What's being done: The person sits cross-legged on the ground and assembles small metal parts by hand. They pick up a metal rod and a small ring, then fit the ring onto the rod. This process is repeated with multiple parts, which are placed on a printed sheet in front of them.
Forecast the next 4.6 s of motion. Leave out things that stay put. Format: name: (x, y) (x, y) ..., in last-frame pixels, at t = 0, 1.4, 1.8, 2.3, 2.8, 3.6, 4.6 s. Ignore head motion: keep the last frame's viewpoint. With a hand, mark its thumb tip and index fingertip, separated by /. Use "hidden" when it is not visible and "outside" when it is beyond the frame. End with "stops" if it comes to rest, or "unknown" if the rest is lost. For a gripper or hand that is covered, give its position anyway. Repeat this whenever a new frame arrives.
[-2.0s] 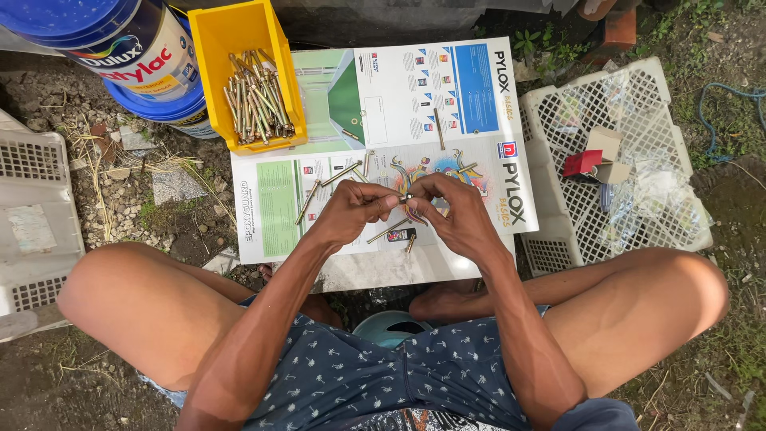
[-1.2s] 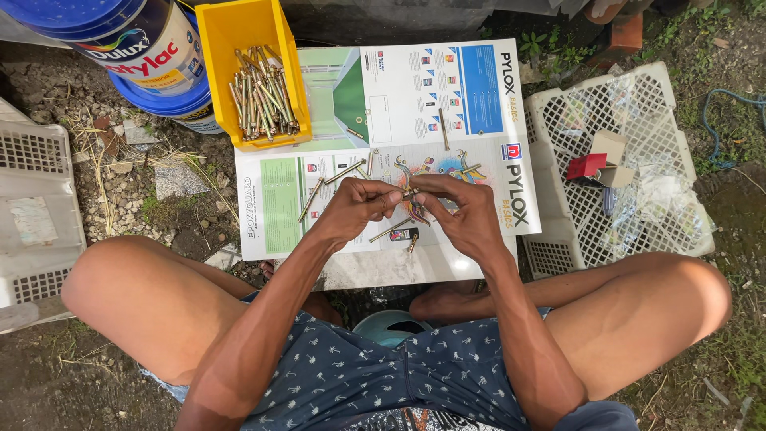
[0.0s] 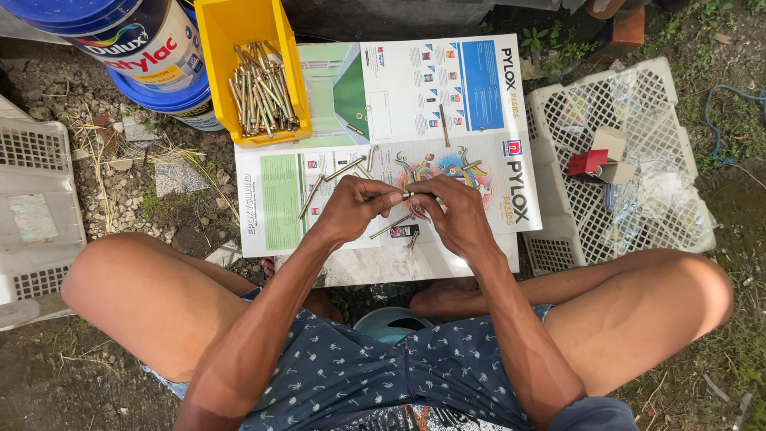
long brass-coloured anchor bolt: (393, 194) (380, 188) (386, 182) (346, 168) (353, 181) (386, 192) (387, 199)
left hand: (399, 195)/(403, 195) (388, 189)/(395, 188) (393, 183)/(399, 181) (352, 166)/(358, 165) (356, 180)/(361, 178) (388, 191)/(393, 189) (391, 198)/(398, 198)
right hand: (412, 194)/(406, 190) (478, 187)/(475, 178) (490, 203)/(483, 198) (390, 163)/(381, 155) (382, 160)/(380, 151) (406, 193)/(401, 180) (402, 202)/(401, 195)

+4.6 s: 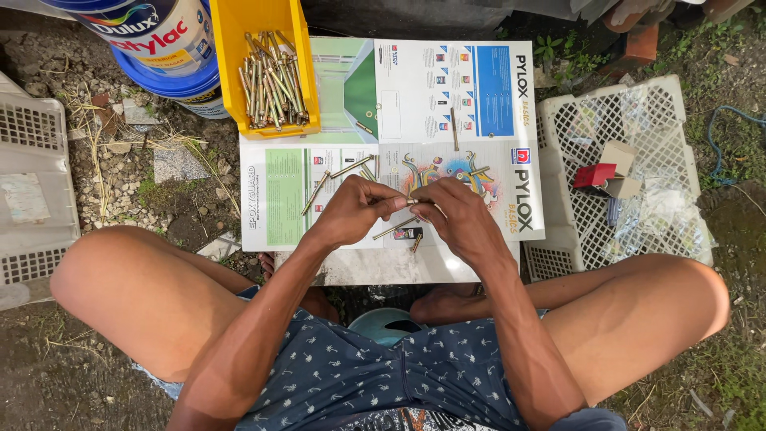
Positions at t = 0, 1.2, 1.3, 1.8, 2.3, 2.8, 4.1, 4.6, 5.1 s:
long brass-coloured anchor bolt: (397, 201) (400, 208) (401, 207) (399, 210) (399, 207) (381, 189) (402, 198) (405, 197) (381, 190)
left hand: (401, 200)/(408, 200) (401, 208)/(409, 214) (401, 208)/(408, 215) (402, 210)/(411, 214) (402, 209)/(414, 206) (359, 178)/(362, 174) (389, 207)/(391, 202) (372, 199)/(372, 192) (386, 192)/(385, 191)
right hand: (414, 205)/(413, 198) (410, 209)/(420, 222) (417, 202)/(423, 230) (418, 201)/(425, 236) (419, 195)/(423, 231) (403, 192)/(404, 216) (408, 189)/(409, 179) (432, 188)/(435, 181) (389, 205)/(392, 200)

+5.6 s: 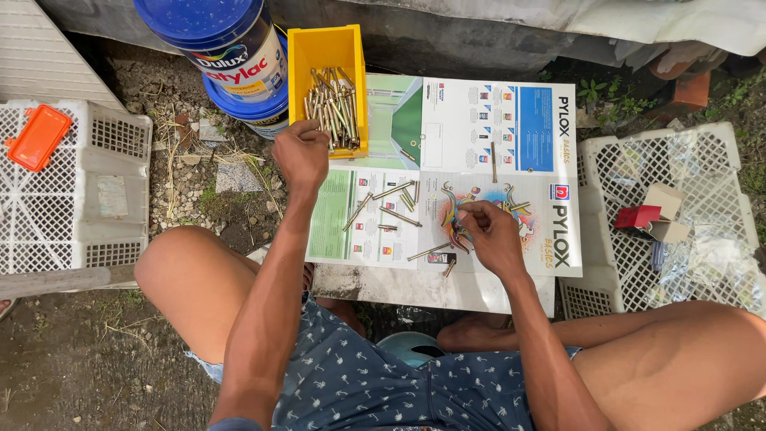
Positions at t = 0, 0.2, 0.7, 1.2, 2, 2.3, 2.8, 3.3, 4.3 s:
long brass-coloured anchor bolt: (493, 162) (493, 162) (493, 162) (493, 157) (420, 175) (393, 186) (391, 186) (412, 185) (383, 197)
left hand: (322, 135)/(318, 126) (325, 113)/(316, 105) (395, 186)/(398, 182) (382, 188)/(386, 184) (407, 193)/(401, 183) (379, 187)/(389, 191) (374, 195)/(380, 195) (393, 190)/(401, 193) (385, 194)/(388, 197)
right hand: (461, 213)/(460, 209) (462, 214)/(462, 209) (522, 190)/(519, 186) (490, 167)/(498, 154) (427, 197)/(427, 178) (413, 179)/(408, 171) (405, 164)/(405, 160) (424, 182)/(420, 177) (429, 163)/(428, 158)

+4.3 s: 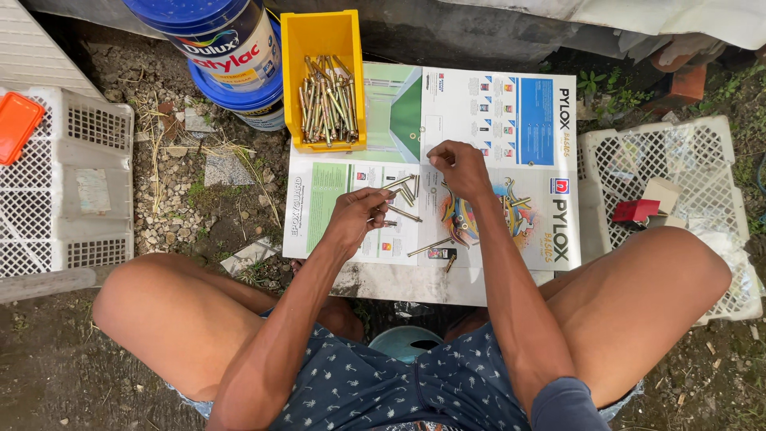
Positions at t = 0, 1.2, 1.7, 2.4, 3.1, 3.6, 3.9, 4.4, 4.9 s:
long brass-coloured anchor bolt: (385, 195) (412, 191) (405, 200) (405, 198) (413, 201) (409, 201) (415, 200) (408, 206) (425, 208)
left hand: (388, 193)/(391, 196) (403, 195)/(406, 198) (408, 192)/(411, 194) (412, 195)/(414, 194) (415, 195)/(417, 195) (408, 193)/(418, 193) (420, 192)/(421, 200) (423, 193)/(420, 194) (441, 205)/(438, 205)
right hand: (432, 159)/(431, 154) (429, 181)/(434, 174) (416, 212)/(423, 182) (433, 202)/(436, 196) (432, 194)/(430, 188) (430, 191)/(426, 188) (426, 196)/(424, 190) (475, 198)/(473, 191) (463, 239)/(460, 232)

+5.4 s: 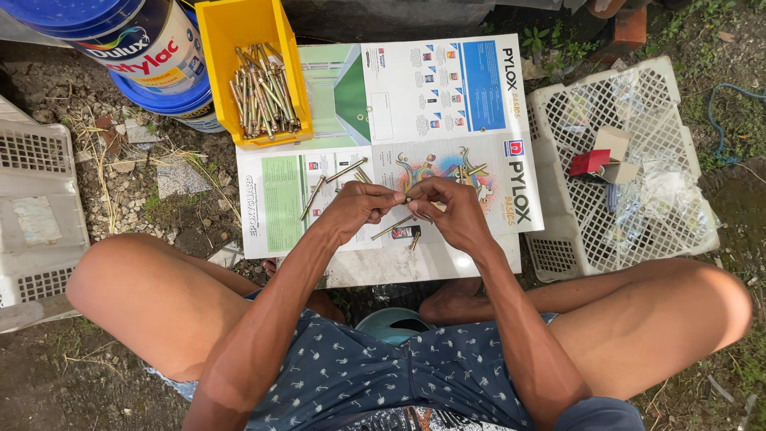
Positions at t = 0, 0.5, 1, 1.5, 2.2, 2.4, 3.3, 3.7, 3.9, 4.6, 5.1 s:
short metal anchor sleeve: (412, 199) (410, 196) (407, 198) (409, 202) (402, 205) stops
right hand: (408, 205)/(407, 194) (408, 200)/(407, 189) (409, 195)/(409, 195) (418, 184)/(412, 209) (400, 217)/(403, 195) (403, 214)/(406, 206) (413, 203)/(417, 237) (415, 199)/(418, 235) (399, 213)/(409, 219) (414, 199)/(409, 233) (415, 196)/(417, 235)

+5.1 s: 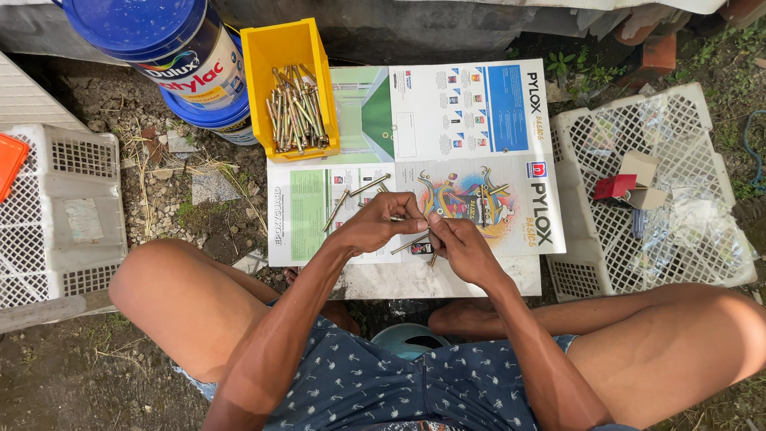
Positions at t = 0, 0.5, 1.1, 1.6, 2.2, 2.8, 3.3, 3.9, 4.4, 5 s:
long brass-coloured anchor bolt: (409, 220) (398, 216) (342, 178) (273, 103) hidden hidden hidden hidden hidden hidden
long brass-coloured anchor bolt: (370, 186) (370, 186) (370, 186) (370, 186) (370, 186) (378, 178) (407, 204) (395, 206) (405, 208) (383, 184)
short metal anchor sleeve: (419, 221) (408, 218) (339, 186) hidden hidden hidden hidden hidden hidden hidden
left hand: (427, 224)/(426, 221) (417, 219)/(416, 215) (343, 188)/(343, 183) (278, 108)/(268, 106) (355, 180)/(361, 171) (369, 187)/(374, 181) (416, 217)/(419, 207) (406, 214)/(408, 203) (414, 216)/(415, 205) (359, 184)/(362, 178)
right hand: (436, 213)/(437, 250) (427, 204)/(428, 241) (419, 200)/(412, 229) (423, 212)/(425, 235) (451, 200)/(452, 208) (442, 204)/(442, 212) (419, 206)/(417, 200) (420, 212)/(422, 204) (428, 217)/(431, 210) (498, 214)/(500, 205)

